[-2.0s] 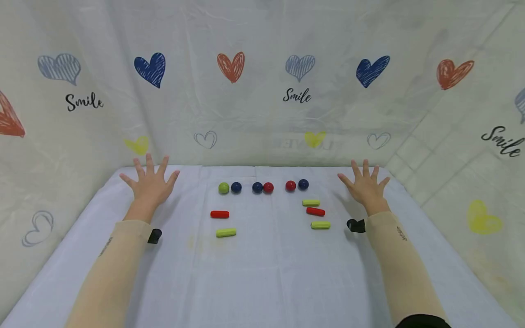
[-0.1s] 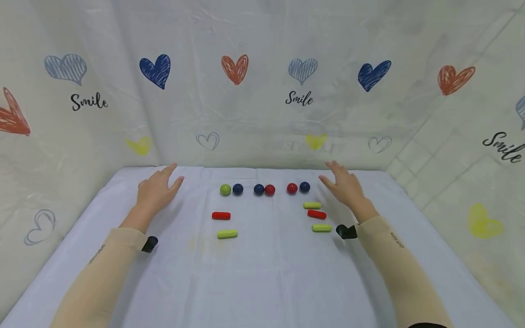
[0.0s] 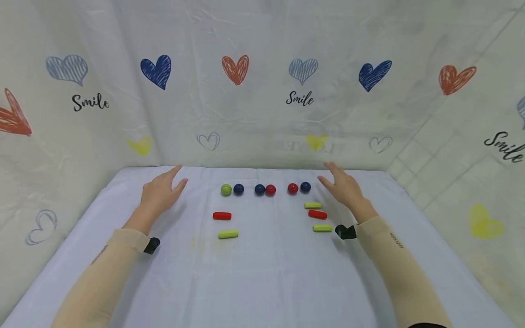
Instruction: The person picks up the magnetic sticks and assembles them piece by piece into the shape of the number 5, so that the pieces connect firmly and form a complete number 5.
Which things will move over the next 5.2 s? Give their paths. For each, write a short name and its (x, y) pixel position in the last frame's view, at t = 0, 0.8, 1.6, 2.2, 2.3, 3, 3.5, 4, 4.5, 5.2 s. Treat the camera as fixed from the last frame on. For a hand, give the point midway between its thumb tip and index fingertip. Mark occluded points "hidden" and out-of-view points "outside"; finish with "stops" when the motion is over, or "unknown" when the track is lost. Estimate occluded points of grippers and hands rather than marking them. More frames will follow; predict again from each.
red magnetic stick: (222, 216) (222, 216) (222, 216) (222, 216) (221, 215) (224, 214) (230, 211) (236, 206) (245, 207) (255, 206)
dark blue magnetic ball: (305, 187) (305, 187) (305, 187) (305, 187) (305, 186) (309, 185) (305, 184) (291, 190) (282, 202) (278, 207)
left hand: (189, 173) (217, 188) (233, 211) (229, 216) (228, 216) (229, 216) (235, 213) (242, 209) (251, 209) (260, 208)
right hand: (329, 171) (316, 179) (312, 185) (312, 187) (312, 187) (316, 184) (313, 184) (298, 191) (289, 203) (284, 207)

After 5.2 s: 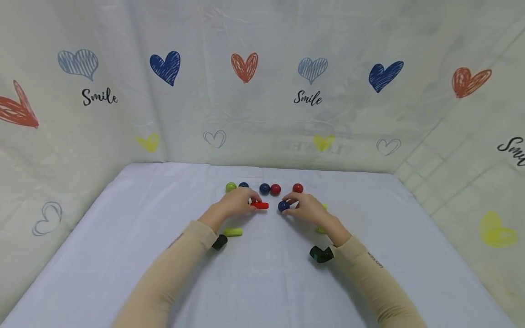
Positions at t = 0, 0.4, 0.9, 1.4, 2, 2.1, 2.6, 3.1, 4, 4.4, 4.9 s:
lime green magnetic ball: (231, 188) (231, 188) (231, 188) (231, 188) (231, 188) (231, 188) (231, 187) (231, 187) (231, 189) (235, 194) (238, 202)
left hand: (265, 207) (272, 206) (272, 206) (266, 200) (243, 186) (241, 186) (240, 186) (238, 187) (239, 189) (244, 195) (246, 203)

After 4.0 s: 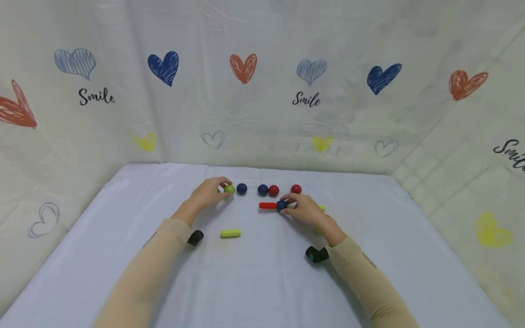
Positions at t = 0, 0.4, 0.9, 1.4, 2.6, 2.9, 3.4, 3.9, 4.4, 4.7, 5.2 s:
lime green magnetic ball: (230, 190) (233, 195) (236, 203) (237, 208) (244, 208) stops
lime green magnetic stick: (231, 233) (231, 233) (231, 233) (231, 233) (231, 233) (231, 233) (231, 233) (233, 232) (235, 228) (239, 220) (242, 221)
left hand: (237, 190) (242, 196) (244, 204) (246, 209) (253, 209) (250, 209) (240, 225) (237, 236) (242, 229) (245, 222) (248, 222)

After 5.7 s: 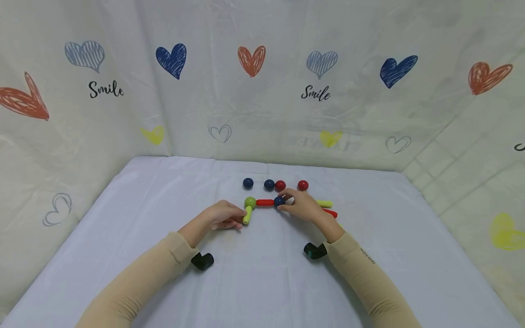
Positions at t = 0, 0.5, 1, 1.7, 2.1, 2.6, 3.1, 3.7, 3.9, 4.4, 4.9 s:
red magnetic ball: (303, 185) (303, 185) (303, 185) (303, 185) (303, 184) (295, 189) (265, 225) (252, 231) stops
right hand: (285, 203) (285, 203) (285, 203) (307, 180) (309, 184) (300, 191) (271, 228) (258, 233) (256, 232) (255, 231) (281, 217)

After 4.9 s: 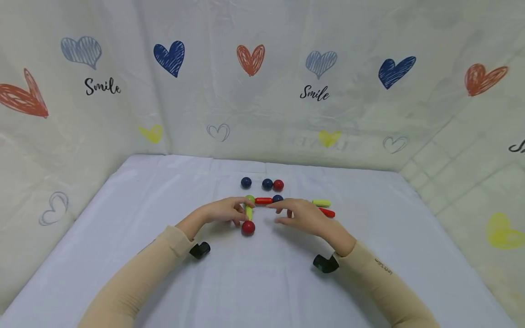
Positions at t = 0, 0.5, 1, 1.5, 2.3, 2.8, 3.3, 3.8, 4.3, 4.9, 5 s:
red magnetic stick: (326, 212) (326, 212) (327, 213) (309, 209) (278, 222) (268, 230) stops
left hand: (258, 214) (259, 222) (258, 224) (257, 225) (257, 225) (257, 226) (257, 226) (258, 228) (260, 229) stops
right hand: (280, 216) (325, 205) (333, 214) (318, 213) (286, 224) (275, 232) (271, 233) (272, 233) (279, 217) (286, 186) (285, 186)

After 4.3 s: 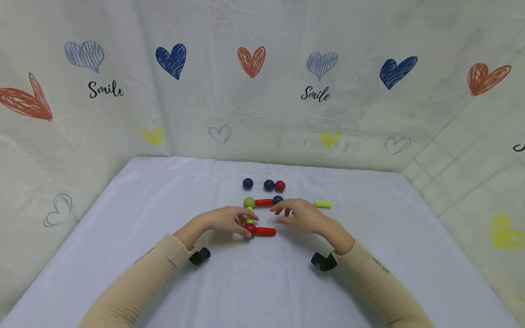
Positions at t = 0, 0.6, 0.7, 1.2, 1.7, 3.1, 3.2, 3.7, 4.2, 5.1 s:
red magnetic ball: (280, 186) (280, 186) (280, 186) (279, 187) (285, 182) (281, 229) stops
right hand: (280, 218) (287, 187) (287, 186) (286, 185) (292, 183) (290, 229) stops

